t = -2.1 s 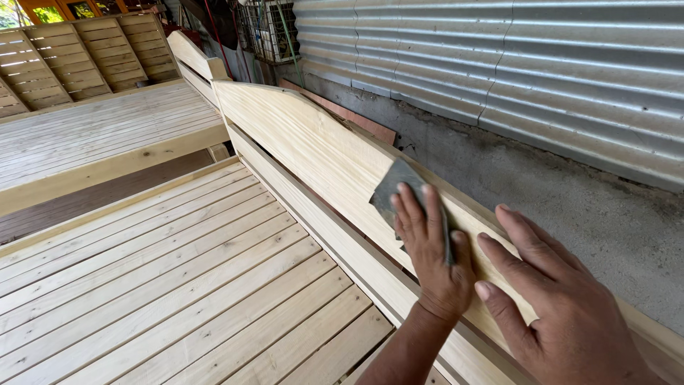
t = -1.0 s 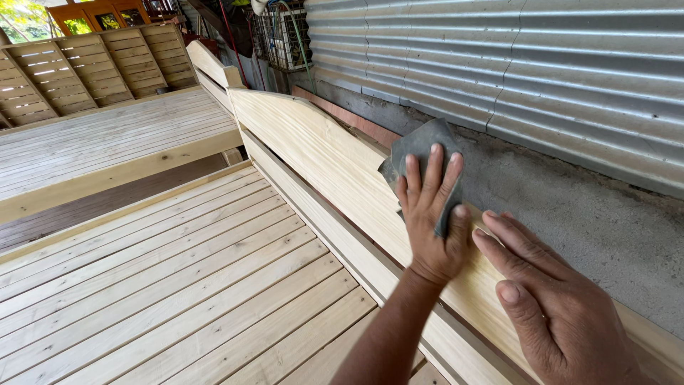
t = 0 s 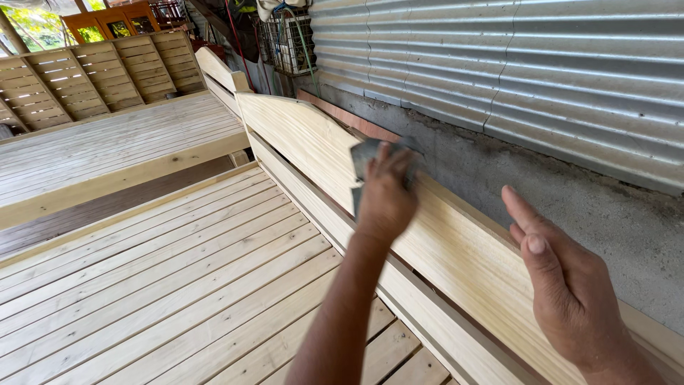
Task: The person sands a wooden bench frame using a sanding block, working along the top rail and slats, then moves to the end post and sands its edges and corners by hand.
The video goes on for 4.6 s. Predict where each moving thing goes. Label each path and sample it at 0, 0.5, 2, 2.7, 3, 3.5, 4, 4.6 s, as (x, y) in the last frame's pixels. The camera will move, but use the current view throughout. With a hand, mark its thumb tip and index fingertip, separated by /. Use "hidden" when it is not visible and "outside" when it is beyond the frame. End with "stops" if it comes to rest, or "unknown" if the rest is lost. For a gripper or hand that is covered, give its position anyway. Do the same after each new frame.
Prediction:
dark gray sandpaper sheet: (381, 168) (387, 170) (435, 206) (555, 282) (441, 211) (444, 209) (464, 217) (463, 223)
left hand: (417, 172)/(420, 160) (428, 172)/(432, 161) (484, 213)/(486, 202) (600, 315)/(603, 299) (493, 209)/(489, 195) (492, 215)/(491, 201) (512, 228)/(513, 212) (513, 234)/(516, 215)
right hand: (535, 241)/(512, 202) (655, 248)/(597, 204) (624, 346)/(607, 292) (639, 326)/(627, 323) (650, 310)/(642, 343) (658, 314)/(660, 356) (664, 315)/(676, 364) (666, 318)/(678, 367)

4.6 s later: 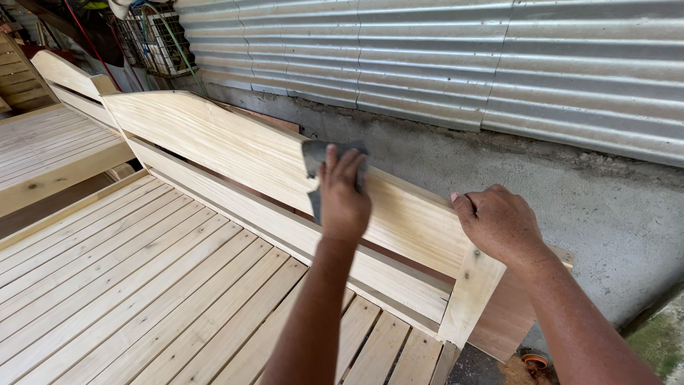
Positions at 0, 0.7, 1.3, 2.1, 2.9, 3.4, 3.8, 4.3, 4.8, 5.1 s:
dark gray sandpaper sheet: (331, 168) (440, 208) (401, 190) (442, 210) (396, 188) stops
left hand: (364, 167)/(365, 155) (459, 241)/(474, 217) (421, 210)/(433, 188) (461, 235)/(479, 211) (426, 199)/(432, 184) stops
right hand: (454, 198)/(467, 227) (494, 173)/(468, 183) (499, 178)/(491, 160) (505, 171)/(491, 159) (473, 223)/(489, 235) (474, 220)/(476, 220) (480, 225)/(471, 215) (476, 221)/(473, 214) (474, 220)/(474, 213) (477, 215)/(481, 216)

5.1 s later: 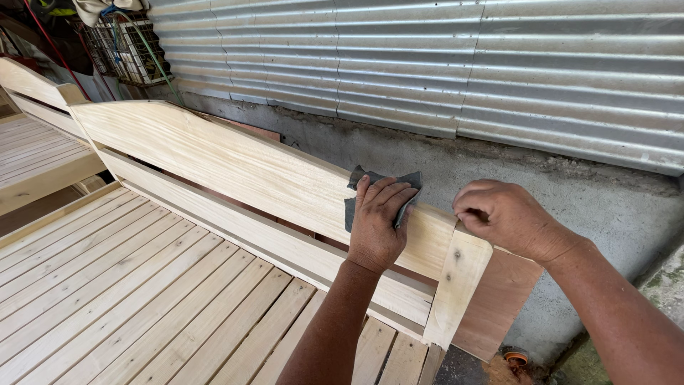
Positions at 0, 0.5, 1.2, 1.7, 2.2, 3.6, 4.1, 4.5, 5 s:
dark gray sandpaper sheet: (381, 195) (380, 195) (428, 220) (429, 218) (350, 185) (328, 232) (336, 235) (334, 233) (320, 231)
left hand: (410, 204)/(414, 189) (409, 204)/(413, 189) (454, 243)/(457, 225) (447, 242)/(457, 216) (383, 206)/(375, 179) (351, 231)/(326, 218) (365, 227)/(334, 220) (354, 226)/(326, 223) (341, 222)/(313, 219)
right hand: (459, 220)/(462, 221) (459, 224)/(455, 218) (482, 200)/(467, 185) (480, 197)/(466, 185) (482, 198)/(465, 190) (435, 209)/(445, 225) (434, 207)/(443, 221) (433, 207)/(441, 222) (429, 208)/(447, 236)

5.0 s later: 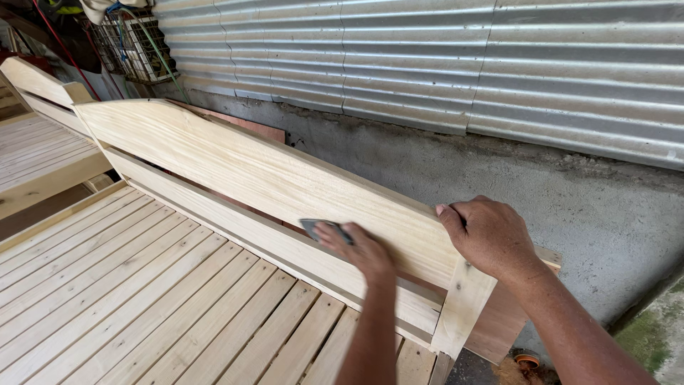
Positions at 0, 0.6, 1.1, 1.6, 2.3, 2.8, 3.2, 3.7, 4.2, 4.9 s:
dark gray sandpaper sheet: (325, 232) (305, 210) (287, 202) (267, 199) (301, 214) (273, 206) (240, 196) (223, 193) (215, 193) (270, 200)
left hand: (346, 224)/(317, 220) (332, 198)/(305, 184) (310, 184)/(286, 174) (284, 180)/(263, 172) (323, 213)/(298, 197) (293, 205)/(271, 192) (252, 191)/(232, 182) (233, 186)/(217, 183) (224, 183)/(209, 184) (299, 204)/(267, 191)
right hand: (439, 210)/(458, 239) (438, 210)/(458, 241) (424, 218)/(442, 236) (396, 215)/(422, 222) (346, 212)/(351, 166) (320, 204)/(323, 157) (293, 187)/(279, 143) (284, 189)/(271, 144) (285, 188)/(270, 145) (287, 182)/(274, 145)

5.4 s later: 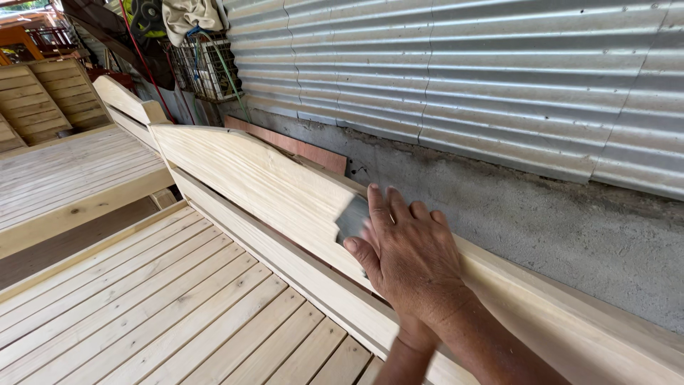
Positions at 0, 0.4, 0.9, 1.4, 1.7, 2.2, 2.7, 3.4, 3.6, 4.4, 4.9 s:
dark gray sandpaper sheet: (356, 221) (308, 203) (438, 326) (304, 217) (383, 224) (309, 182) (365, 211) (636, 353) (627, 334) outside outside
left hand: (404, 249)/(375, 218) (343, 203)/(312, 182) (517, 351)/(485, 286) (330, 222)/(305, 199) (411, 245)/(395, 207) (348, 185)/(348, 179) (417, 218)/(422, 209) outside outside (631, 283)/(605, 291) (655, 307)/(624, 314)
right hand: (349, 241)/(379, 189) (351, 244)/(382, 193) (369, 217)/(389, 192) (411, 221)/(424, 201) (434, 197)/(439, 179) (492, 197)/(475, 166) (625, 244)/(582, 217) outside outside outside outside

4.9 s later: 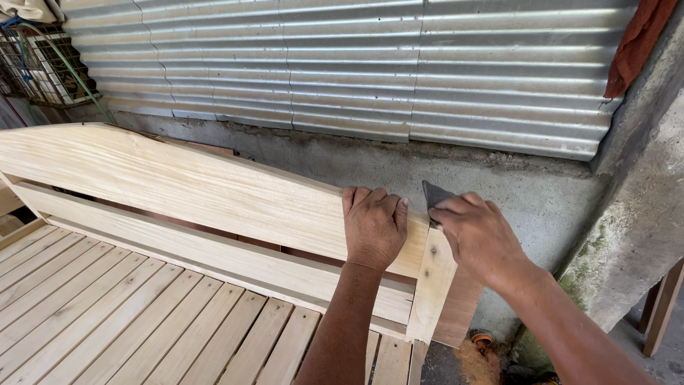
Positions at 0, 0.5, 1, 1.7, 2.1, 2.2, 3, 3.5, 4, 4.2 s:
dark gray sandpaper sheet: (445, 202) (461, 211) (467, 214) (457, 202) (455, 197) (458, 199) (456, 201) (457, 198) (453, 193) (448, 196)
right hand: (442, 228)/(433, 219) (437, 240)/(437, 219) (440, 238)/(441, 220) (450, 220)/(443, 214) (453, 215)/(443, 211) (455, 215)/(443, 212) (458, 222)/(454, 212) (444, 215)/(441, 217) (431, 218)/(426, 199) (437, 217)/(430, 198)

